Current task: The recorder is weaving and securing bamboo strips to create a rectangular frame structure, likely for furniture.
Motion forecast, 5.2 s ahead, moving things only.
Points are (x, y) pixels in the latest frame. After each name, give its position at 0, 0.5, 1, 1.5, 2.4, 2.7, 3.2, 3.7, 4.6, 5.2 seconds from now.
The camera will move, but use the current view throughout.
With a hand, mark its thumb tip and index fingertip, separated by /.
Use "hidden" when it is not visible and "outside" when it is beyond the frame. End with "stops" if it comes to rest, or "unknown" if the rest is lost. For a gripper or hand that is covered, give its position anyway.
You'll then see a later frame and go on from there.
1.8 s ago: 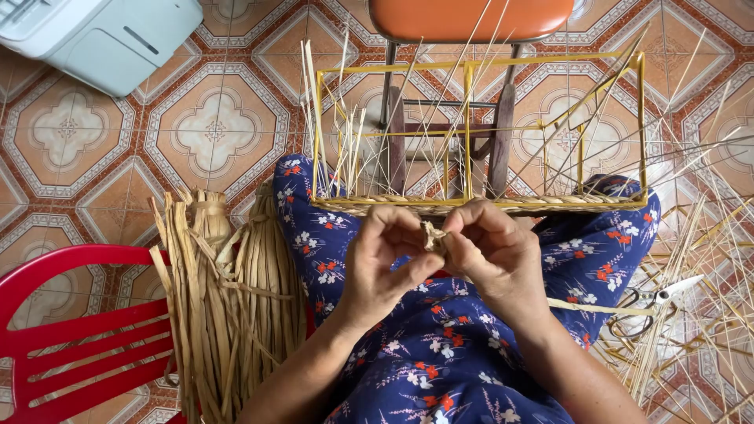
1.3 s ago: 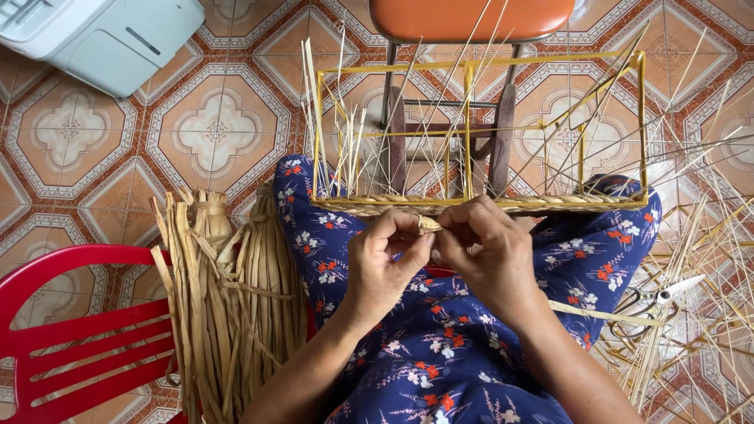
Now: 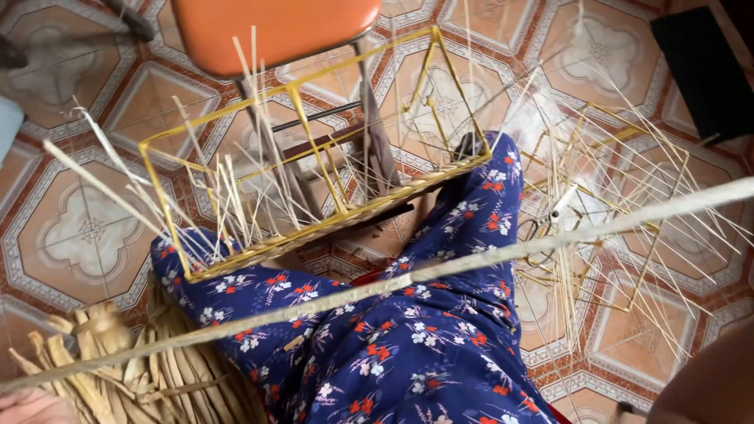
dried fiber weaving strip: hidden hidden (212, 354) (175, 325) (162, 401) (213, 321) (389, 299) (448, 253) (324, 267) (322, 269)
pale split fiber strip: hidden hidden (607, 170) (512, 230) stops

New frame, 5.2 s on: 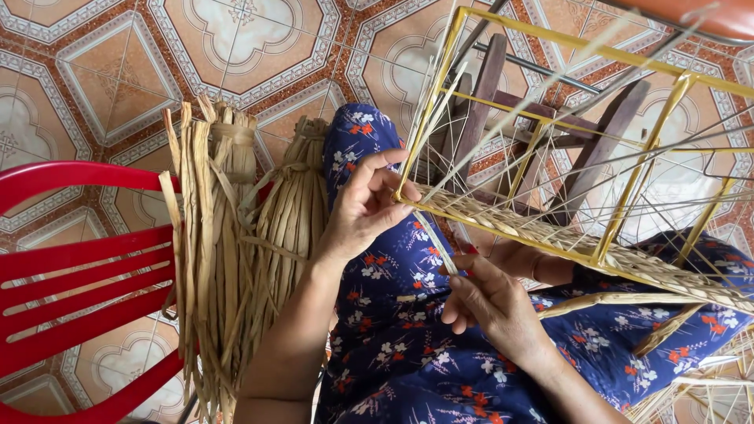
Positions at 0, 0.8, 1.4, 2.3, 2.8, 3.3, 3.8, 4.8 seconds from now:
dried fiber weaving strip: (565, 306) (550, 293) (511, 257) (453, 240) (370, 293) (577, 192) outside outside
left hand: (410, 208)/(405, 157) (407, 196)/(391, 177) (392, 177)/(412, 155) (364, 202)/(375, 192) (393, 193)/(397, 185) (402, 197)/(400, 193) (401, 197)/(398, 189) (413, 161)/(407, 160)
right hand: (456, 279)/(442, 270) (444, 267)/(430, 262) (436, 239)/(420, 231) (474, 272)/(472, 252) (378, 350)/(371, 314) (500, 98)/(485, 76) outside unknown

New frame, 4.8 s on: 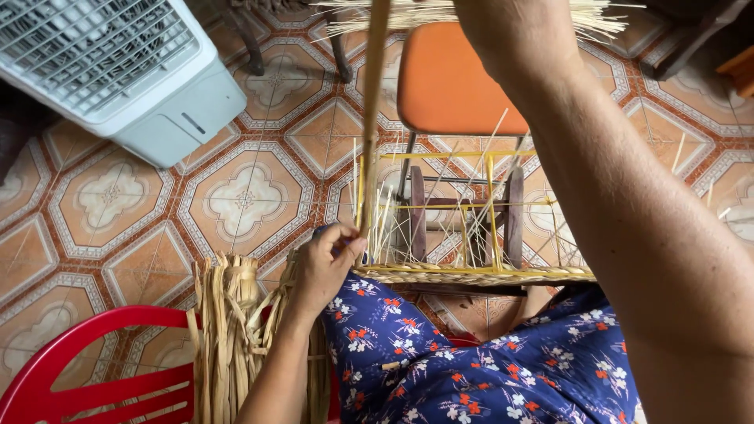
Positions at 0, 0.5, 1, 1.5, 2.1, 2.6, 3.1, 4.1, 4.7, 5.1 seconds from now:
dried fiber weaving strip: (373, 82) (359, 144) (509, 210) (615, 216) (659, 233) (695, 330) (657, 322) (638, 327) (649, 344) (641, 353)
pale split fiber strip: (708, 392) (708, 392) (708, 392) outside outside stops
black-handled metal scissors: hidden hidden (670, 383) (670, 383) (670, 383) (665, 380) outside (645, 353) outside (700, 408)
left hand: (362, 243)/(360, 244) (340, 174)/(329, 166) (520, 189)/(507, 200) (628, 235)/(589, 242) (654, 300)/(631, 286) (693, 355)/(672, 358) (656, 344)/(638, 350) (636, 357)/(625, 359) (645, 379)/(635, 379) (646, 381)/(632, 379)

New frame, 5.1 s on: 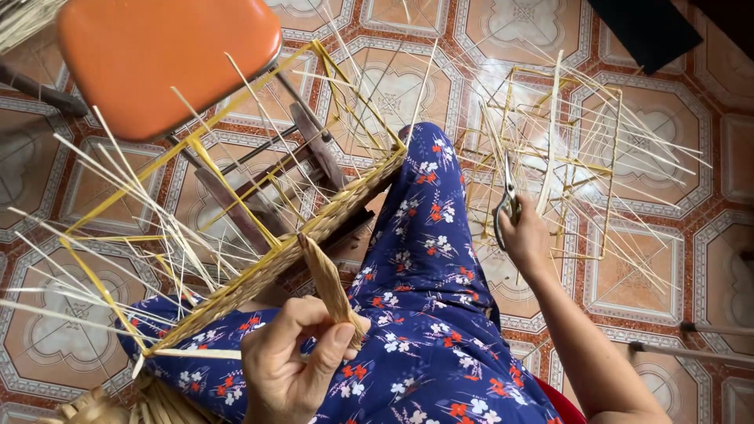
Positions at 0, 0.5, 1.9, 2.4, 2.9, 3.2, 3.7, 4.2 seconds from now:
dried fiber weaving strip: (333, 294) (332, 295) (262, 285) (59, 275) (66, 271) (116, 332) (170, 325) (190, 317)
black-handled metal scissors: (509, 198) (490, 190) hidden hidden hidden hidden hidden hidden
left hand: (344, 323)/(344, 322) (341, 317)/(340, 317) (168, 364)/(165, 357) (167, 362)/(166, 361) (150, 365)/(141, 367) (147, 365)/(141, 364) (163, 354)/(148, 358) (168, 349)/(143, 354)

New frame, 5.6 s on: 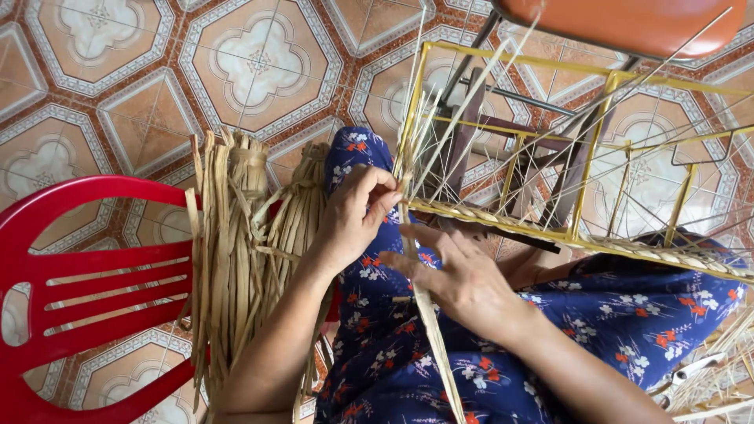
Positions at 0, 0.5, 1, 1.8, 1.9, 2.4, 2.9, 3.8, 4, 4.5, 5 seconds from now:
dried fiber weaving strip: (426, 312) (505, 296) (508, 169) (444, 108) (434, 110) (427, 189) (414, 194) (431, 171) (417, 164) (415, 308) (422, 306)
left hand: (398, 194)/(389, 188) (396, 200)/(394, 195) (396, 205)/(400, 200) (400, 211)/(403, 205) (400, 210)/(403, 203) (413, 215)/(406, 208) (414, 212)/(403, 204) (404, 204)/(398, 206) (400, 197)/(395, 196) (400, 197)/(394, 199) (396, 206)/(397, 185)

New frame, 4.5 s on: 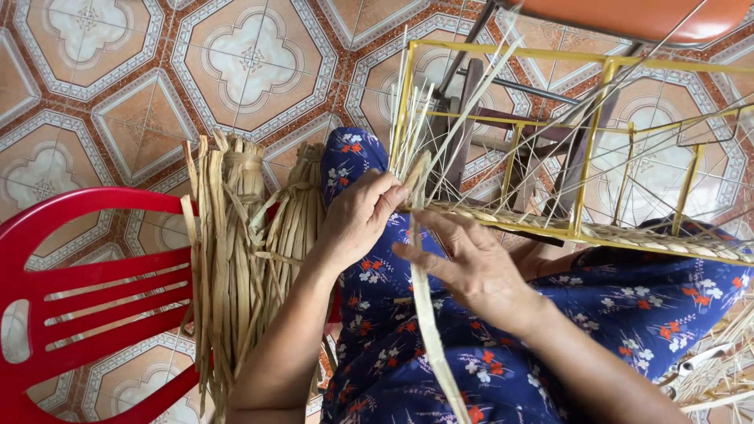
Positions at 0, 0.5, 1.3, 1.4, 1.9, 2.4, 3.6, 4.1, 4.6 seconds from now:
dried fiber weaving strip: (424, 300) (431, 297) (392, 264) (510, 286) (423, 75) (499, 95) (450, 109) (451, 119) (447, 112)
yellow rectangular wire frame with partial weaving: (587, 153) (587, 153) (598, 182) (601, 178) (581, 165) (593, 163) (586, 157) stops
left hand: (403, 190)/(396, 191) (399, 199)/(399, 177) (400, 202)/(396, 210) (399, 199)/(396, 205) (395, 199)/(393, 201) (405, 207)/(397, 208) (402, 198)/(394, 199) (413, 209)/(398, 200) (413, 206)/(396, 191)
right hand: (434, 261)/(403, 245) outside/(460, 402) (393, 378)/(375, 366) (398, 336)/(379, 326) outside (571, 10)/outside (482, 73)/(472, 89) (489, 63)/(479, 84) (486, 75)/(465, 79)

